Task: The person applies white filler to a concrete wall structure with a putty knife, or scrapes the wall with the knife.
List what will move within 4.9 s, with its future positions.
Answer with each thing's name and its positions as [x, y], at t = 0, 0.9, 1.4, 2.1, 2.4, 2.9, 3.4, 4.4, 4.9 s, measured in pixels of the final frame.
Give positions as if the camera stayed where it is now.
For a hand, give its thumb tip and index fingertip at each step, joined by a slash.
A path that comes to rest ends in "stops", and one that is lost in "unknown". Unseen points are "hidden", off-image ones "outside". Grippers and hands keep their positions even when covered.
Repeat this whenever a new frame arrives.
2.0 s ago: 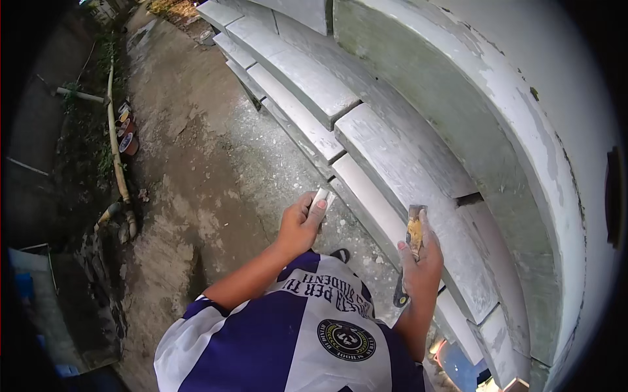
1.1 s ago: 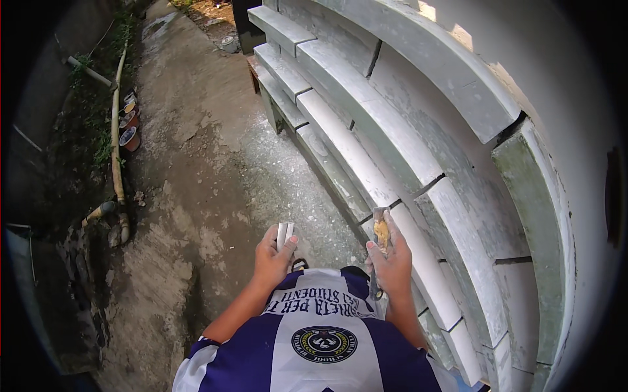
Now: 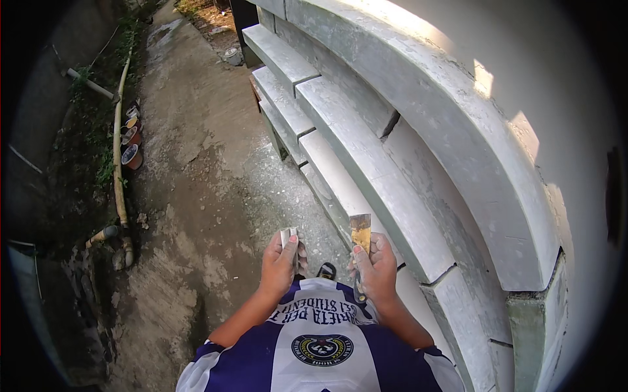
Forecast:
putty knife with worn yellow blade: [361, 244] [419, 263] [454, 279] [478, 279] [474, 277] [477, 269] [465, 272] [446, 259] [455, 253]
rolled white sandpaper: [289, 238] [381, 260] [415, 277] [435, 281] [433, 279] [433, 272] [424, 273] [408, 258] [415, 254]
left hand: [293, 237]/[298, 240] [388, 271]/[395, 261] [426, 292]/[436, 277] [445, 292]/[459, 274] [442, 289]/[454, 273] [444, 284]/[456, 267] [436, 283]/[445, 268] [419, 268]/[430, 253] [424, 265]/[434, 250]
right hand: [357, 249]/[360, 241] [420, 265]/[414, 254] [451, 286]/[444, 261] [476, 284]/[469, 261] [474, 281]/[466, 261] [477, 275]/[467, 252] [467, 275]/[457, 255] [444, 260]/[437, 243] [452, 256]/[442, 238]

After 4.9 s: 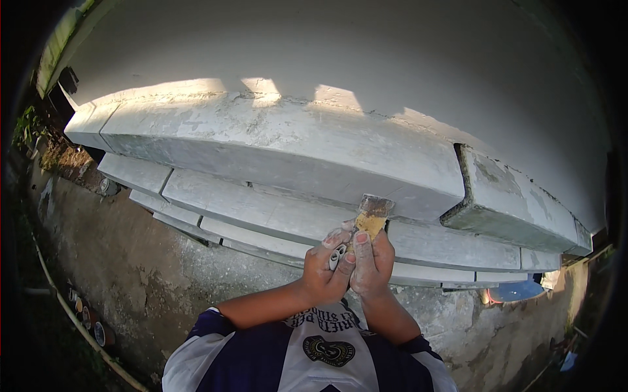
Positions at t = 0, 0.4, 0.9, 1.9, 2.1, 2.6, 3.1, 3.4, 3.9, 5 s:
putty knife with worn yellow blade: [367, 228] [366, 227] [365, 242] [370, 234] [369, 232] [366, 232] [362, 234] [371, 226] [390, 237] [396, 225]
rolled white sandpaper: [338, 256] [336, 254] [337, 265] [341, 259] [340, 258] [336, 258] [334, 261] [339, 255] [361, 264] [362, 254]
left hand: [351, 257]/[350, 239] [349, 253]/[352, 237] [350, 265]/[350, 246] [354, 260]/[354, 241] [354, 258]/[354, 242] [349, 257]/[354, 244] [349, 260]/[350, 243] [355, 255]/[356, 236] [375, 264]/[374, 246] [379, 255]/[377, 235]
right hand: [363, 236]/[346, 228] [361, 235]/[345, 227] [359, 247]/[345, 239] [368, 241]/[351, 232] [366, 240]/[349, 232] [363, 238]/[345, 230] [358, 240]/[344, 233] [368, 233]/[349, 223] [389, 243]/[371, 237] [396, 230]/[375, 226]

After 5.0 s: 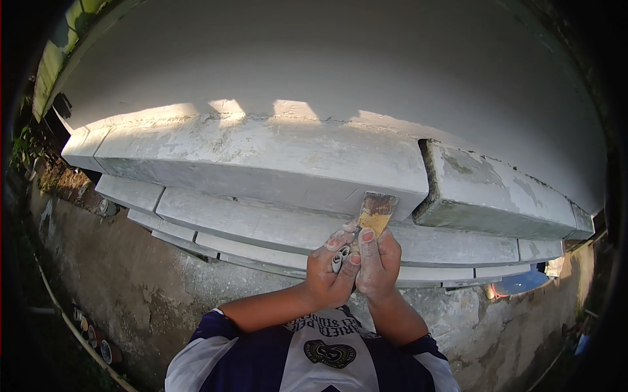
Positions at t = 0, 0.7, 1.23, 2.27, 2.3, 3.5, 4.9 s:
putty knife with worn yellow blade: [371, 226] [372, 232] [375, 228] [364, 240] [364, 239] [363, 223] [338, 234]
rolled white sandpaper: [341, 258] [344, 261] [345, 258] [338, 267] [338, 267] [333, 254] [315, 257]
left hand: [357, 257]/[355, 238] [358, 262]/[356, 242] [359, 258]/[359, 239] [354, 265]/[353, 245] [355, 266]/[353, 244] [349, 253]/[351, 233] [328, 255]/[329, 240]
right hand: [368, 231]/[349, 229] [369, 238]/[350, 234] [373, 235]/[353, 232] [364, 243]/[344, 240] [363, 244]/[343, 241] [360, 230]/[339, 226] [332, 238]/[321, 235]

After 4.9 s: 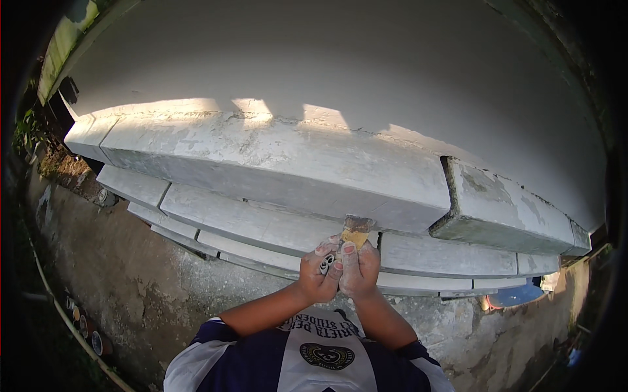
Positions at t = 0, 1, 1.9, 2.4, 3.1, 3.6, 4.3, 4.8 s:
putty knife with worn yellow blade: [352, 241] [359, 234] [355, 236] [367, 250] [398, 254] stops
rolled white sandpaper: [328, 263] [330, 261] [328, 261] [341, 274] [372, 276] stops
left hand: [340, 262]/[342, 246] [346, 262]/[349, 247] [341, 260]/[345, 246] [354, 274]/[354, 258] [383, 277]/[383, 258] stops
right hand: [347, 245]/[335, 241] [356, 240]/[338, 237] [350, 244]/[335, 240] [364, 256]/[350, 249] [398, 258]/[382, 254] stops

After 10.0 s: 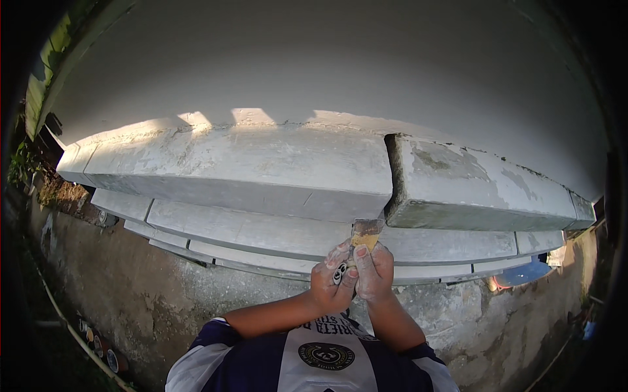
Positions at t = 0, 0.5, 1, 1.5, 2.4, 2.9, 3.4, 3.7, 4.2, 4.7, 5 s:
putty knife with worn yellow blade: [363, 243] [363, 245] [370, 233] [376, 228] [388, 237] [383, 235] [373, 229] [372, 231] [368, 234] [368, 233] [365, 238]
rolled white sandpaper: [339, 272] [339, 275] [342, 267] [343, 266] [354, 271] [351, 271] [342, 267] [344, 268] [341, 271] stops
left hand: [355, 269]/[352, 248] [354, 272]/[352, 250] [357, 266]/[359, 245] [361, 264]/[364, 242] [372, 270]/[373, 249] [367, 270]/[367, 247] [361, 265]/[361, 243] [362, 265]/[361, 242] [358, 269]/[356, 247] stops
right hand: [363, 245]/[343, 247] [363, 247]/[343, 245] [368, 239]/[347, 236] [372, 237]/[352, 231] [387, 241]/[365, 235] [383, 240]/[360, 235] [368, 236]/[349, 234] [369, 237]/[347, 234] [367, 237]/[345, 236] [365, 239]/[345, 238] [363, 242]/[342, 240]

